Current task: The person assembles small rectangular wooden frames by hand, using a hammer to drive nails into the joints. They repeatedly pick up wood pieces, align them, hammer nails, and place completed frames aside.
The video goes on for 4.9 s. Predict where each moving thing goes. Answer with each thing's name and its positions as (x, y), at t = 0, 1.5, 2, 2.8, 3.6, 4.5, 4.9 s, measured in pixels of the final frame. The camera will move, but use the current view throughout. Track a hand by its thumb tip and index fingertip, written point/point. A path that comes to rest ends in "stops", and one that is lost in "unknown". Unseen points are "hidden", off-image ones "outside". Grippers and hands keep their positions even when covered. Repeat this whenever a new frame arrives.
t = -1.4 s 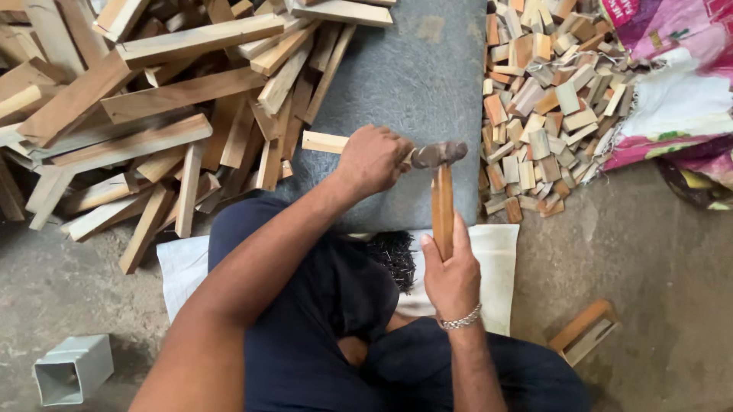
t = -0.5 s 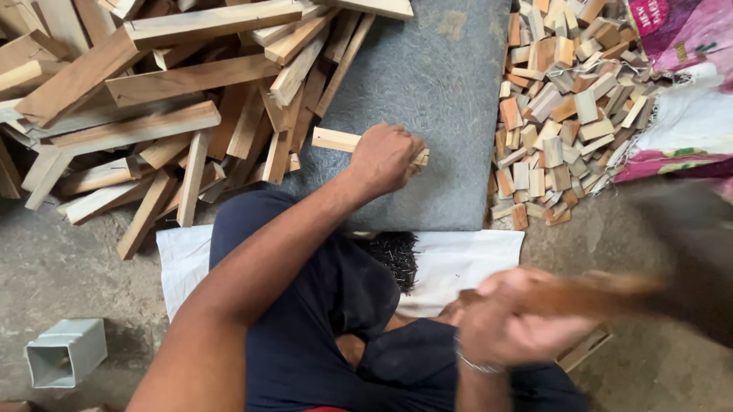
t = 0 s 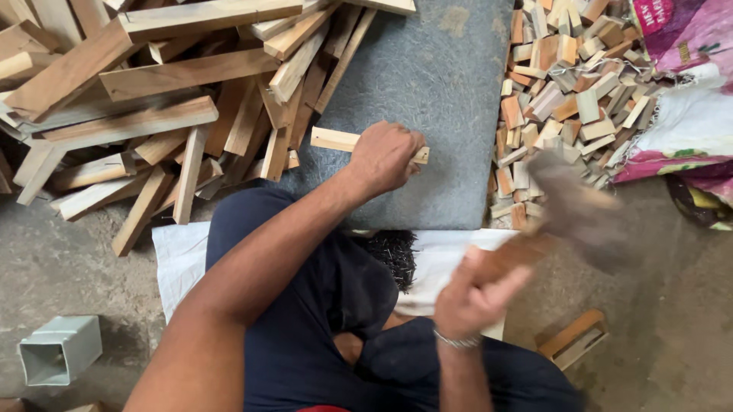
hammer with wooden handle: (538, 238) (438, 243) stops
pale wooden slat (frame base): (360, 144) (383, 191) (418, 150) (379, 164) (354, 149) (368, 146) (387, 150)
small wooden block: hidden hidden (501, 222) (429, 190) (417, 178) (429, 174) (445, 176)
left hand: (418, 165)/(413, 153) (390, 182)/(372, 129) (419, 174)/(435, 143) (396, 185)/(397, 167) (406, 178)/(415, 160) (411, 179)/(420, 160) (409, 179)/(422, 159)
right hand: (468, 245)/(515, 236) (409, 232)/(407, 216) (489, 224)/(504, 218) (418, 187)/(430, 165) (410, 184)/(417, 166) (414, 177)/(417, 159) (440, 190)/(464, 177)

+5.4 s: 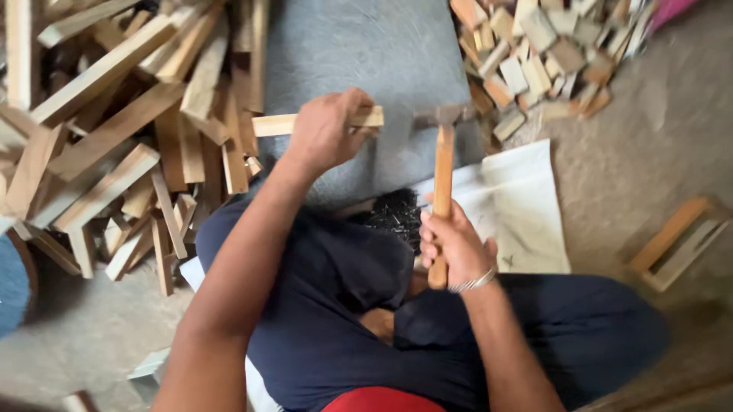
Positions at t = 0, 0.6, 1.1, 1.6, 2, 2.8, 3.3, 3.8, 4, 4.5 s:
hammer with wooden handle: (442, 177) (427, 157) (417, 165) (464, 192) (460, 188) (454, 179) (456, 182) (416, 213) stops
pale wooden slat (frame base): (317, 121) (330, 119) (328, 115) (349, 127) (368, 124) (374, 123) (374, 123) (374, 123) (363, 120) (350, 125)
tan wooden slat: (206, 71) (206, 71) (206, 71) (206, 71) (206, 71) (207, 68) (150, 140) (136, 169) (148, 181) (237, 165)
small wooden block: hidden hidden hidden (391, 137) (306, 124) (313, 130) (313, 130) (313, 130) (311, 126) (296, 122)
left hand: (373, 133)/(366, 104) (385, 135)/(359, 51) (383, 132)/(360, 42) (377, 157)/(369, 121) (309, 141)/(299, 129) (210, 112)/(205, 103) (95, 170)/(103, 162) (113, 193)/(108, 190) (116, 210)/(104, 208) (150, 207)/(157, 203)
right hand: (427, 219)/(427, 204) (428, 221)/(443, 197) (410, 218)/(427, 206) (437, 223)/(441, 221) (432, 214)/(437, 212) (416, 214)/(424, 213) (422, 208)/(431, 206) (378, 164)/(374, 133) (358, 135)/(353, 105) (360, 135)/(339, 109)

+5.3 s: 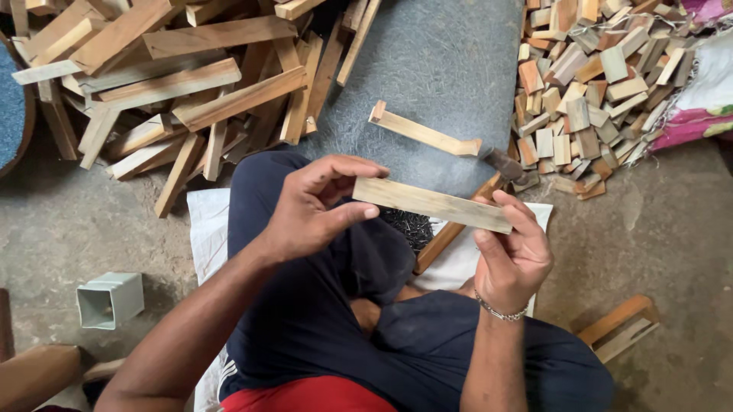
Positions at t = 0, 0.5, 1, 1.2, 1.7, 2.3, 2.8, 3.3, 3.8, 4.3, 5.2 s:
hammer with wooden handle: (456, 227) (456, 227) (456, 227) (456, 227) (456, 227) (456, 227) (456, 227) (456, 227) (456, 227) (456, 227) (507, 221)
tan wooden slat: (433, 205) (438, 186) (442, 187) (453, 214) (437, 196) (435, 150) (424, 143) (436, 150) (435, 147) (431, 147) (411, 135)
left hand: (371, 211)/(375, 174) (394, 169)/(395, 136) (394, 166)/(399, 145) (388, 199)/(387, 169) (434, 197)/(427, 194) (426, 178)/(422, 177) (467, 182)/(481, 155) (462, 180)/(476, 154) (462, 173)/(469, 152) (458, 175)/(465, 152) (481, 156)/(466, 151)
right hand: (481, 231)/(505, 207) (493, 211)/(492, 201) (489, 226)/(494, 202) (500, 243)/(511, 218) (478, 216)/(505, 176) (469, 174)/(482, 150) (464, 176)/(478, 154) (459, 176)/(474, 152) (456, 174)/(470, 151) (457, 173)/(472, 151) (469, 253)/(477, 247)

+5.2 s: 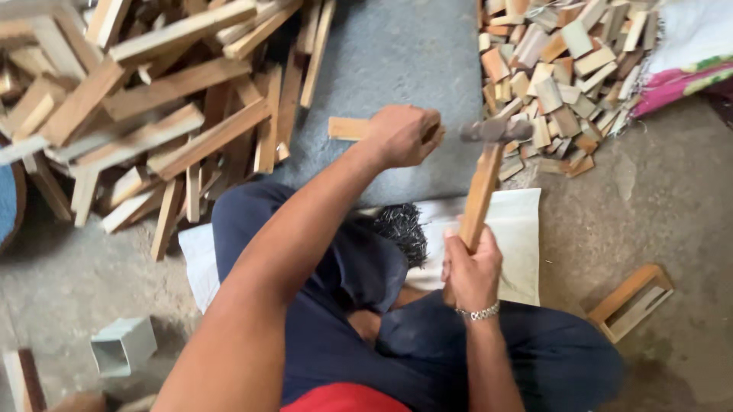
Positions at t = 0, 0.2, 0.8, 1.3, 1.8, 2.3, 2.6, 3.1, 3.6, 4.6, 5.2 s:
hammer with wooden handle: (481, 192) (476, 184) (604, 221) (641, 291) (499, 200) (464, 195) (465, 197) (476, 205) (476, 205) (519, 175) outside
pale wooden slat (frame base): hidden hidden hidden hidden hidden (381, 95) (388, 103) (402, 112) (415, 108) (370, 100) (372, 106)
tan wooden slat: (369, 130) (371, 129) (375, 130) (373, 128) (367, 134) (382, 107) (386, 84) (405, 102) (416, 103) (387, 93) (390, 95)
left hand: (441, 135)/(427, 133) (437, 139)/(429, 131) (438, 140)/(442, 96) (436, 144)/(442, 91) (442, 123)/(438, 90) (358, 89)/(323, 75) (358, 93)/(322, 77) (446, 127)/(444, 94) (444, 128)/(450, 101) (448, 117)/(458, 70) (449, 121)/(466, 31)
right hand: (450, 233)/(458, 224) (448, 224)/(465, 217) (503, 237)/(519, 225) (514, 246)/(538, 236) (456, 235)/(459, 239) (434, 213)/(438, 216) (439, 208)/(472, 200) (438, 118)/(459, 85) (440, 128)/(449, 104) (477, 232)/(488, 229) (623, 270)/(653, 256)

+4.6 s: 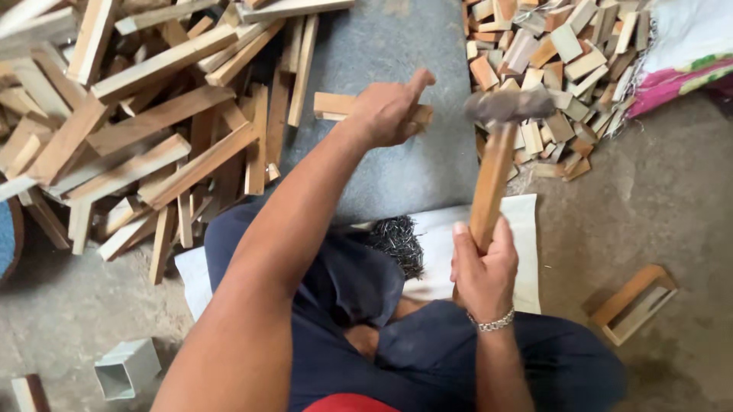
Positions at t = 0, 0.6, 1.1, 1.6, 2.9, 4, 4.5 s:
hammer with wooden handle: (493, 177) (692, 286) (505, 179) (447, 215) stops
pale wooden slat (frame base): (346, 117) (351, 121) (351, 122) (477, 153) (607, 292) (614, 300) (622, 273)
tan wooden slat: (361, 109) (368, 110) (367, 110) (440, 145) (591, 278) (613, 284) (618, 258)
rectangular wooden frame: (633, 303) (633, 303) (633, 303) (633, 303) (633, 303) (612, 347) (630, 308)
left hand: (422, 128)/(427, 84) (424, 132)/(430, 48) (425, 131)/(431, 50) (455, 174)/(459, 140) (453, 286)/(450, 274) (392, 256)/(385, 256) (306, 103)/(295, 93)
right hand: (456, 234)/(467, 231) (581, 253)/(609, 238) (465, 222)/(476, 223) (418, 238)/(427, 235) (592, 296)/(614, 308) (641, 292)/(686, 301) (434, 229)/(467, 207)

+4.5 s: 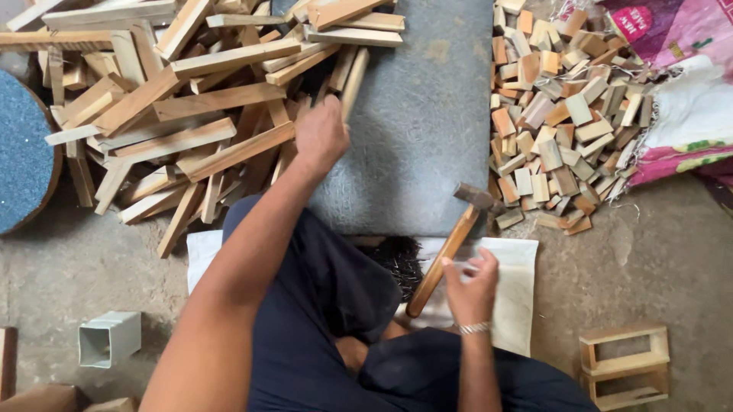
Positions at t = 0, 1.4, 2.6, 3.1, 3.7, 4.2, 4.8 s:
pale wooden slat: (353, 86) (376, 179) (381, 181) stops
small wooden block: hidden (530, 225) (434, 201) (429, 191) stops
left hand: (345, 123)/(337, 112) (405, 187)/(408, 170) (427, 200)/(434, 178) (424, 196)/(430, 177) (425, 197)/(430, 175) stops
right hand: (444, 264)/(480, 248) (514, 228)/(539, 220) (433, 204)/(439, 182) (430, 198)/(436, 175) stops

